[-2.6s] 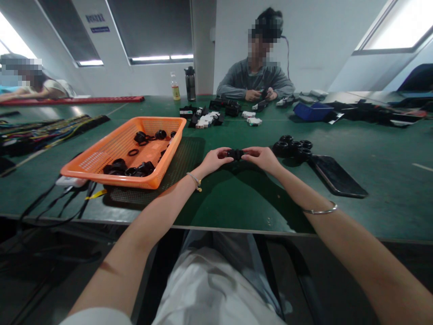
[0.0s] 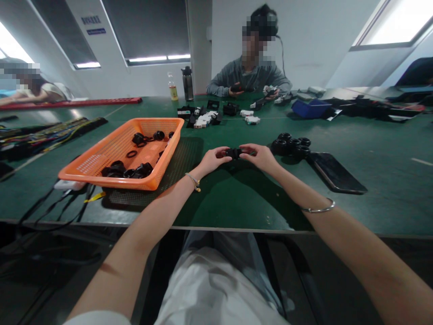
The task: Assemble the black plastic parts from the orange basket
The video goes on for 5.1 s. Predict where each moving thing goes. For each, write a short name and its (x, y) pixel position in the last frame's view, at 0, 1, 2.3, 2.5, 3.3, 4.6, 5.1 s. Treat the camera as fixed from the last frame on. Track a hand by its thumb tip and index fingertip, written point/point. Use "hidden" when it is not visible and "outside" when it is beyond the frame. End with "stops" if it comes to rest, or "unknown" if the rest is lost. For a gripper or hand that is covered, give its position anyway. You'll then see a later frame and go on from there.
left hand: (230, 159)/(229, 149) (231, 159)/(230, 149) (234, 161)/(232, 153) (233, 163)/(232, 150) (235, 161)/(234, 149) (235, 148)/(237, 162) (224, 146)/(233, 160)
right hand: (238, 156)/(237, 149) (239, 157)/(236, 152) (238, 152)/(238, 153) (238, 149)/(240, 154) (238, 149)/(240, 153) (246, 149)/(244, 155) (241, 149)/(236, 154)

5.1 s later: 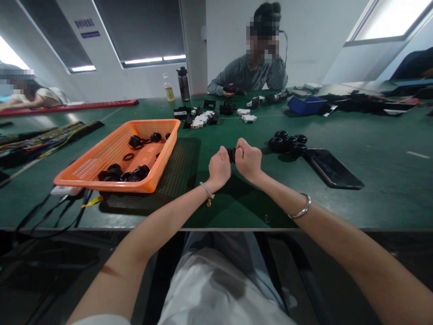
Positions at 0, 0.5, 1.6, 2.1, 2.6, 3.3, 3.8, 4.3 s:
left hand: (222, 145)/(231, 159) (225, 143)/(235, 161) (225, 142)/(233, 158) (226, 142)/(228, 149) (224, 140)/(234, 157) (223, 141)/(231, 154) stops

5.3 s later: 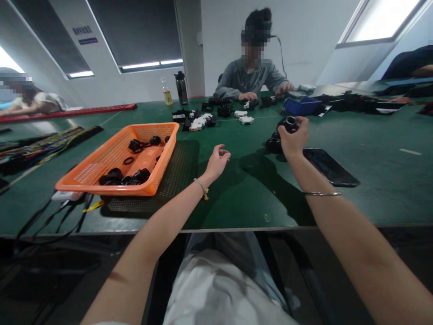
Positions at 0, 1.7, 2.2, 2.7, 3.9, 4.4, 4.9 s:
black round plastic connector: (290, 125) (278, 138) stops
black round plastic connector: hidden hidden (117, 173) (135, 138) (220, 158) (224, 159) (224, 160)
right hand: (280, 129)/(289, 122) (247, 157)/(246, 154) (249, 155)/(245, 156) (240, 155)/(237, 157) (227, 169)/(222, 156) stops

